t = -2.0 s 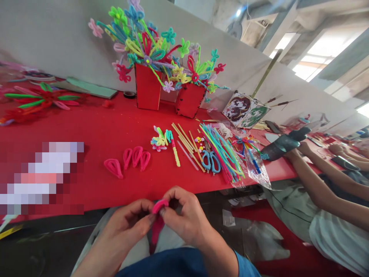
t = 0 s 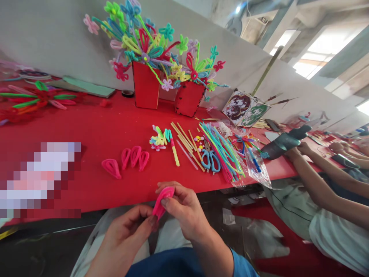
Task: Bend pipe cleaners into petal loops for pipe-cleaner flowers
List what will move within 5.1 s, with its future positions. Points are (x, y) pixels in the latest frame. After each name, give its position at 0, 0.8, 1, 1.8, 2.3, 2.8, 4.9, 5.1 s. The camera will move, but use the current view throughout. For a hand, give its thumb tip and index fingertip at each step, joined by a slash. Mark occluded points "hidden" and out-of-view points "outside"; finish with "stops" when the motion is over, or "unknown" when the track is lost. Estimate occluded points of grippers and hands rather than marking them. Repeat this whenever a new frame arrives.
pink pipe-cleaner petal: (163, 200) (161, 196) (158, 193) (161, 187) (158, 187) (145, 199) (138, 200) (145, 189)
left hand: (157, 213)/(155, 226) (161, 212)/(161, 218) (158, 209)/(158, 216) (152, 203)/(158, 202) (159, 207)/(161, 207) (145, 198)/(145, 191) (125, 196)/(124, 195) unknown
right hand: (161, 200)/(157, 200) (164, 193)/(160, 193) (162, 194)/(161, 197) (162, 193)/(162, 197) (156, 199)/(155, 204) (154, 212)/(149, 215) (150, 213)/(147, 216) (153, 205)/(155, 211)

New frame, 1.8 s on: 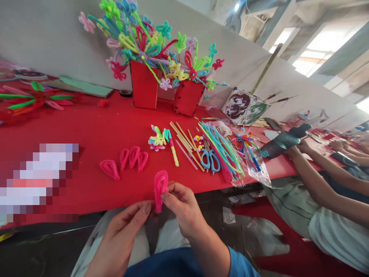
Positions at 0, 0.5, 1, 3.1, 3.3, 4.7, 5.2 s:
pink pipe-cleaner petal: (160, 189) (157, 188) (144, 200) (136, 201) (143, 190) (144, 160) (146, 158)
left hand: (151, 204)/(157, 203) (158, 209)/(160, 208) (144, 199)/(143, 192) (123, 198)/(122, 196) unknown
right hand: (161, 194)/(161, 199) (154, 201)/(154, 206) (153, 214)/(148, 217) (149, 215)/(146, 218) (152, 206)/(154, 212) unknown

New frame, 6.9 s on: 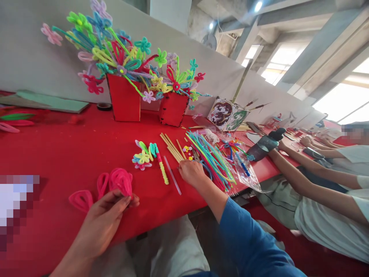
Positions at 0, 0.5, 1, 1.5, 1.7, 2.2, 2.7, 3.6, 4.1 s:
right hand: (181, 168)/(181, 169) (186, 169)/(182, 168) (180, 165)/(174, 164) (180, 174)/(175, 174) (181, 172)/(175, 172) (175, 170)/(172, 172) (178, 167)/(176, 167) (214, 212)/(213, 214) (203, 189)/(195, 182)

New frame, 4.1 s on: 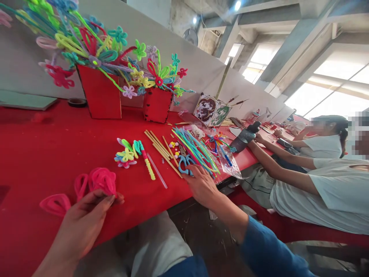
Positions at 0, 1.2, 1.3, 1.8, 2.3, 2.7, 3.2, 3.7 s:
yellow, pink and teal stick: (147, 162) (147, 162) (147, 162) (147, 162) (147, 162) (150, 153) (153, 153) (148, 152)
right hand: (189, 181)/(181, 176) (214, 205)/(209, 198) (212, 199)/(208, 195) (162, 179)/(160, 171) (152, 168)/(153, 165) (159, 167)/(155, 160) (162, 173)/(156, 167) (148, 168)/(147, 170)

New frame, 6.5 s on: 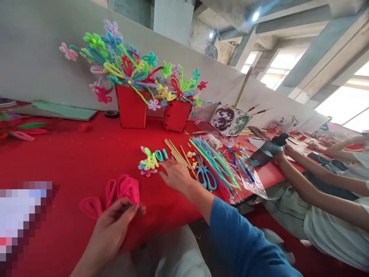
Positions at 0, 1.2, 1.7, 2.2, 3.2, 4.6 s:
pink pipe-cleaner petal: (131, 192) (135, 191) (138, 195) (137, 191) (142, 213) (148, 205)
left hand: (139, 203)/(134, 206) (137, 205)/(137, 204) (139, 207)/(141, 208) (140, 205)/(143, 210) (141, 208)/(140, 206) (142, 206)/(143, 205)
right hand: (159, 171)/(158, 163) (142, 197)/(137, 194) (138, 206)/(134, 208) (137, 203)/(135, 208) (151, 221)/(149, 230) (156, 216)/(151, 223)

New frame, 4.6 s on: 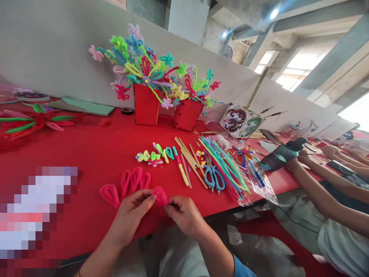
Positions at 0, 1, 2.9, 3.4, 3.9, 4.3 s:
pink pipe-cleaner petal: (160, 196) (163, 184) (158, 183) stops
pink pipe-cleaner petal: (145, 181) (145, 181) (128, 231) (151, 187) (147, 187) (147, 187)
left hand: (155, 196)/(155, 196) (118, 222)/(118, 217) unknown
right hand: (167, 207)/(163, 213) (169, 193)/(167, 188) (143, 247)/(139, 257) (160, 198)/(160, 205) (120, 209)/(123, 202) (128, 209)/(120, 205)

